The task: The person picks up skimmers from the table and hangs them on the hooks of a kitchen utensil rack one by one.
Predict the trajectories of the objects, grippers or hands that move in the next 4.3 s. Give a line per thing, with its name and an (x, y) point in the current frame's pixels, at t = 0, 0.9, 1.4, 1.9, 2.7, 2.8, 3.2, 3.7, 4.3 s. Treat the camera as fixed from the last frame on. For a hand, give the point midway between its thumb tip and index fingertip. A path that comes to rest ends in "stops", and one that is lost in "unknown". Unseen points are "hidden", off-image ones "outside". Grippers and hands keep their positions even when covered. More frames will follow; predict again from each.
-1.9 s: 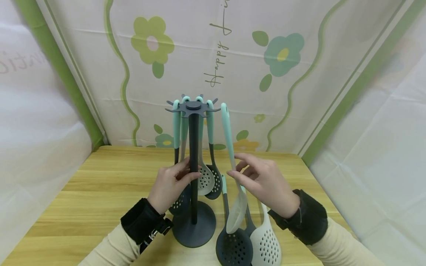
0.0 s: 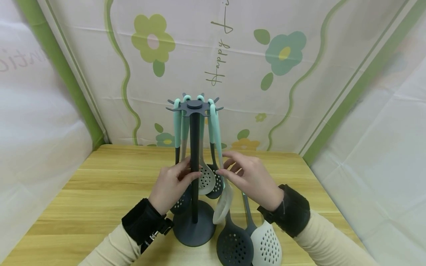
white skimmer with wooden handle: (266, 225) (266, 225) (266, 225) (266, 225) (266, 225) (266, 225) (266, 225) (267, 214) (267, 215)
right hand: (219, 166) (228, 166) (240, 169) (250, 174) (257, 185) (257, 187) (260, 190) (261, 195) (261, 199)

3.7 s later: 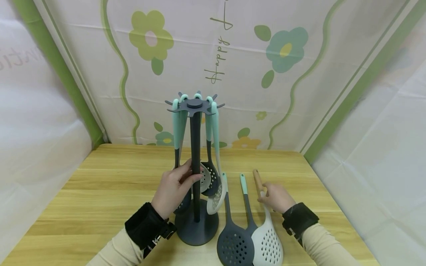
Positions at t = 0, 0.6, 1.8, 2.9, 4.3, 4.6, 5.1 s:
white skimmer with wooden handle: (268, 216) (268, 217) (269, 215) (271, 207) (265, 187) (264, 187) (259, 183)
right hand: (262, 195) (262, 198) (264, 199) (264, 186) (257, 170) (255, 169) (252, 168)

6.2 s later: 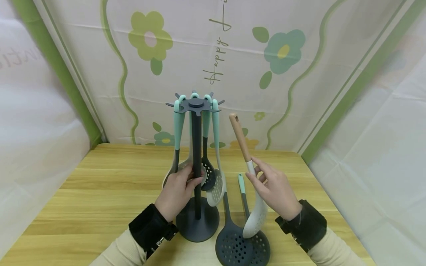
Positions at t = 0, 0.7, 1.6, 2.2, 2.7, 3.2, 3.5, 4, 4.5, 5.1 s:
white skimmer with wooden handle: (253, 176) (252, 173) (250, 171) (247, 169) (246, 168) (244, 168) (244, 167) (242, 167) (240, 166) (235, 165)
right hand: (249, 168) (249, 168) (248, 166) (245, 165) (244, 164) (243, 164) (241, 165) (240, 166) (238, 167) (232, 169)

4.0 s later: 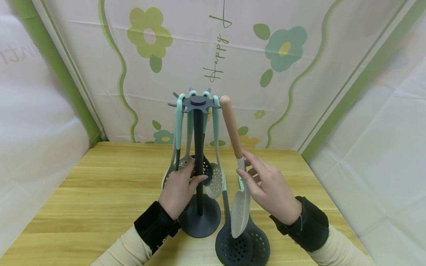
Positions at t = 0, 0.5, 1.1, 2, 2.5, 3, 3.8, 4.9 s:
white skimmer with wooden handle: (242, 166) (239, 165) (234, 164) (225, 162) (221, 161) stops
right hand: (240, 165) (238, 166) (232, 168) (221, 170) (216, 170) (217, 174) (222, 183) (230, 190)

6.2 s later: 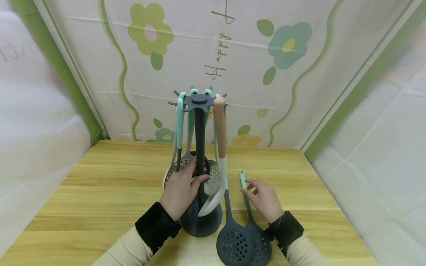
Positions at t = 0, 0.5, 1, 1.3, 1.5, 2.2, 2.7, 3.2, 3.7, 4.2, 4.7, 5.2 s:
dark gray skimmer with mint handle: (250, 218) (250, 218) (250, 218) (250, 218) (250, 218) (251, 218) (254, 214) (256, 206) (256, 196) (259, 188) (259, 180) (257, 172)
left hand: (205, 174) (205, 174) (205, 174) (205, 173) (204, 174) (202, 173) (202, 159) (206, 164) (205, 162) (206, 159) stops
right hand: (243, 188) (244, 193) (246, 198) (246, 200) (246, 201) (247, 203) (252, 197) (255, 189) (255, 180) (256, 176) (256, 172) (253, 167)

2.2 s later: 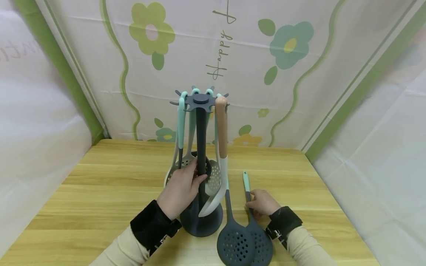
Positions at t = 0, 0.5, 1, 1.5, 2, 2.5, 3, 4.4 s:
dark gray skimmer with mint handle: (252, 218) (255, 214) (257, 206) (257, 196) (259, 188) (259, 180) (256, 172) (244, 168)
left hand: (204, 173) (204, 159) (207, 164) (206, 161) (207, 159) (205, 156) (206, 157) (202, 158)
right hand: (248, 203) (253, 197) (256, 189) (256, 180) (257, 176) (257, 172) (254, 167) (242, 172)

